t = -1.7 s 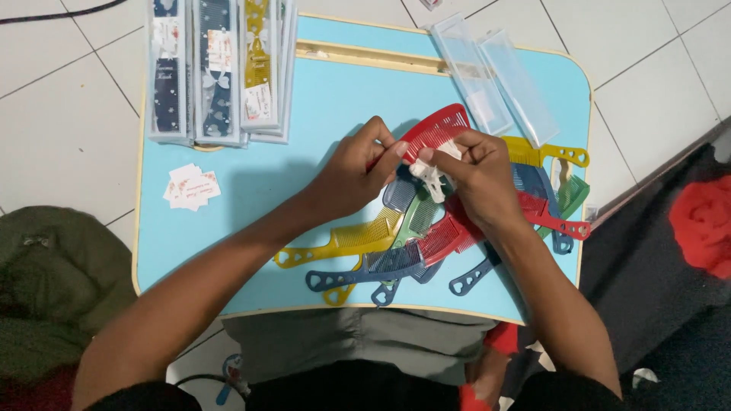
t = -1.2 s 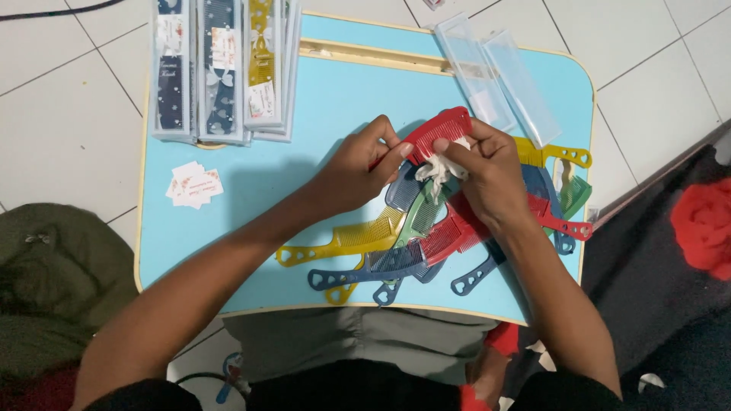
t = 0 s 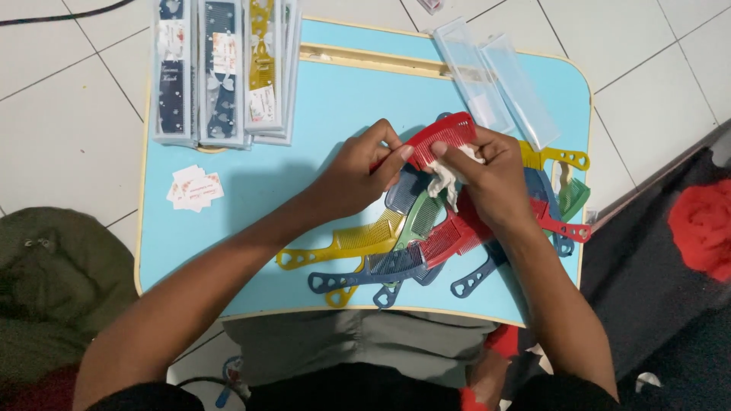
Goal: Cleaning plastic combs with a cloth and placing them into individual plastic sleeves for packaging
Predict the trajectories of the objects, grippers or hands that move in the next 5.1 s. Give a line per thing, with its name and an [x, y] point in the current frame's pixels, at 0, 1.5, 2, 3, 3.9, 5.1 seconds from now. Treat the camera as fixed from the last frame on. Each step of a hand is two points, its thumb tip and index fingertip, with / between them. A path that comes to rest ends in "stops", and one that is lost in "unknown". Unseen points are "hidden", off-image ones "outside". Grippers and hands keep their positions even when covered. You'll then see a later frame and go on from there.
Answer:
white cloth: [448, 176] [449, 169] [462, 156] [433, 170] [461, 163] [453, 161]
right hand: [433, 147]/[438, 143] [438, 144]/[442, 132] [454, 134]/[457, 118] [425, 166]/[426, 153] [456, 143]/[444, 122] [432, 160]/[431, 157]

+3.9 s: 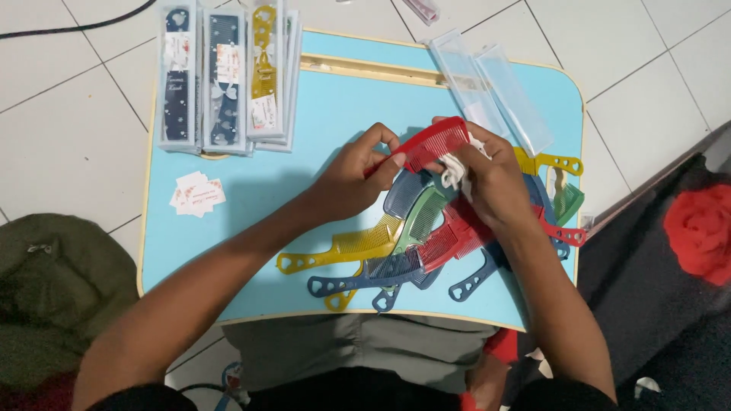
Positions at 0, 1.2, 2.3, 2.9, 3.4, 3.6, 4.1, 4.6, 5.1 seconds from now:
red plastic comb: [418, 148] [416, 142] [422, 140] [430, 151] [429, 159] [429, 156] [422, 139] [418, 133] [426, 156]
white cloth: [456, 168] [449, 166] [437, 170] [459, 163] [462, 127] [463, 120] [464, 152] [432, 168] [444, 208]
left hand: [398, 159]/[402, 154] [399, 152]/[398, 148] [403, 157]/[407, 107] [412, 169]/[419, 128] [411, 176]/[417, 131] [411, 175]/[416, 133] [407, 163]/[409, 133] [399, 151]/[407, 126] [407, 166]/[410, 180]
right hand: [451, 149]/[439, 128] [428, 165]/[427, 162] [439, 175]/[426, 153] [459, 146]/[456, 115] [491, 121]/[470, 102] [491, 129]/[478, 111] [485, 141]/[470, 119] [445, 163]/[428, 151] [437, 172]/[439, 136]

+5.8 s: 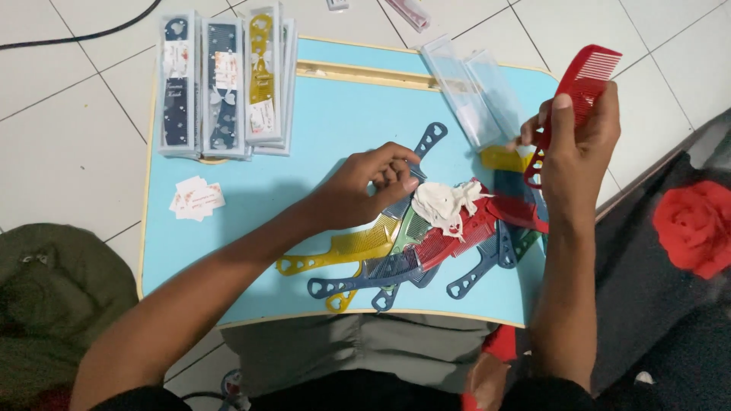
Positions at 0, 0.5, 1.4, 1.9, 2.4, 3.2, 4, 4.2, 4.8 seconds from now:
red plastic comb: [571, 108] [500, 131] [459, 156] [505, 171] [501, 170] [485, 176] [452, 174] [468, 177] [448, 177]
clear plastic sleeve: [459, 95] [450, 100] [394, 168] [386, 150] [389, 154] [384, 156] [390, 163] stops
left hand: [409, 187]/[417, 167] [406, 177]/[415, 168] [407, 205]/[426, 150] [400, 186]/[411, 138] [402, 188]/[410, 144] [401, 184]/[408, 144] [412, 199]/[414, 152] stops
right hand: [560, 93]/[560, 88] [465, 145]/[493, 136] [460, 166]/[434, 191] [518, 164]/[502, 171] [509, 165]/[501, 165] [495, 174]/[484, 171] [473, 175]/[461, 159] [491, 182]/[479, 154] [461, 179]/[470, 181]

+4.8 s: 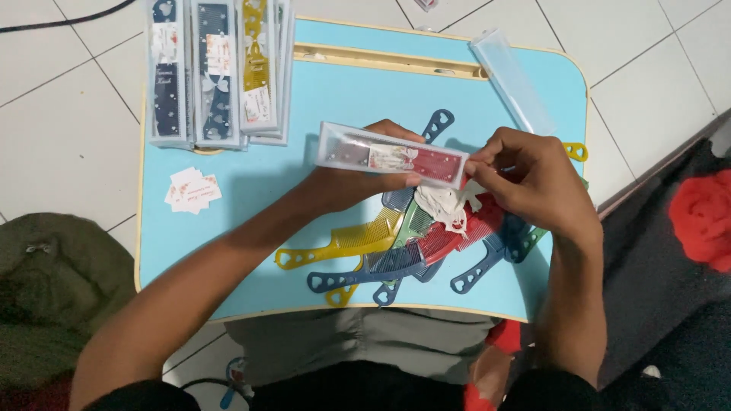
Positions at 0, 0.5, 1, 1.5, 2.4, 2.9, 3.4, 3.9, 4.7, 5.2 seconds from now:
red plastic comb: [455, 169] [467, 145] [482, 129] [469, 136] [463, 116] [463, 110] [443, 114] [435, 119] [438, 125] [437, 129]
clear plastic sleeve: [392, 155] [407, 133] [407, 124] [410, 131] [418, 123] [436, 120] [432, 118] [431, 120] [437, 123] [439, 126]
left hand: [411, 188]/[418, 147] [387, 141]/[401, 135] [366, 125]/[385, 119] [370, 130]/[379, 136] [392, 158]/[383, 121] [408, 157]/[396, 110] [405, 147]/[393, 105] [404, 147]/[396, 104] [400, 150]/[397, 113] [405, 154]/[401, 117]
right hand: [469, 171]/[478, 173] [492, 146]/[503, 138] [512, 139]/[512, 126] [492, 147]/[499, 140] [527, 103]/[539, 90] [543, 101]/[522, 100] [524, 100]/[522, 76] [519, 107]/[505, 91] [514, 116]/[511, 106] [526, 111]/[518, 109]

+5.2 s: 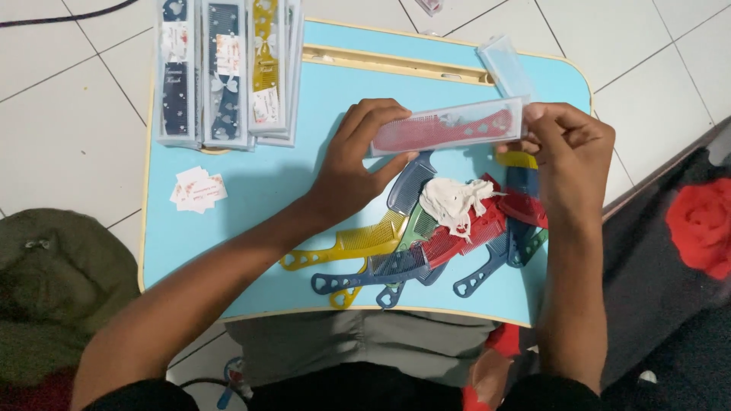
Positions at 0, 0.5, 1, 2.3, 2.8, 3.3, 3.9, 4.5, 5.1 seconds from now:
red plastic comb: [443, 130] [440, 128] [456, 130] [322, 77] [320, 84] stops
white cloth: [452, 201] [452, 201] [452, 201] [452, 201] [452, 201] [453, 200] [497, 130] [429, 161] [445, 156]
clear plastic sleeve: [445, 127] [441, 126] [456, 127] [322, 77] [320, 84] stops
dark blue plastic comb: [416, 171] [416, 171] [416, 171] [416, 171] [416, 171] [417, 170] [423, 157] [406, 150] [416, 161]
left hand: [410, 154]/[408, 117] [410, 157]/[407, 121] [418, 160]/[417, 133] [432, 199]/[417, 197] [432, 195]/[421, 194] [424, 193]/[423, 154] [405, 162]/[412, 140] [407, 170]/[410, 157] [410, 178]/[417, 172]
right hand: [532, 113]/[523, 112] [512, 114]/[507, 106] [534, 110]/[525, 75] [345, 22]/[347, 7] [366, 24]/[370, 7] [487, 190]/[495, 152] [488, 131]/[502, 134] [415, 156]/[410, 148] [424, 144]/[426, 139]

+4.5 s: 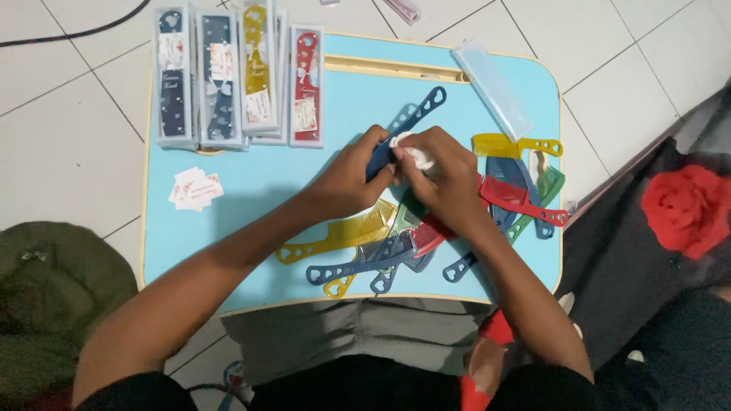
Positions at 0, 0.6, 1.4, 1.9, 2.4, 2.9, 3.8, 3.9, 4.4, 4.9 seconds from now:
white cloth: [413, 152] [428, 147] [454, 127] [432, 156] [442, 149] [442, 158] [433, 150] [430, 152] [425, 158] [437, 157]
dark blue plastic comb: [392, 142] [401, 149] [414, 140] [392, 111] [419, 120] [415, 121] [413, 122] [413, 120] [414, 124] [420, 126]
left hand: [394, 165]/[397, 152] [397, 171]/[403, 165] [400, 161]/[402, 168] [391, 139]/[395, 148] [392, 145]/[403, 157] [398, 147]/[400, 155] [396, 148]/[399, 157] [396, 149]/[401, 158] [398, 152]/[401, 160] [400, 152]/[402, 168]
right hand: [401, 150]/[396, 143] [410, 139]/[411, 134] [444, 120]/[443, 117] [419, 149]/[411, 165] [427, 142]/[425, 134] [441, 134]/[426, 136] [428, 138]/[440, 137] [429, 138]/[436, 133] [426, 139]/[431, 138] [435, 131]/[440, 137]

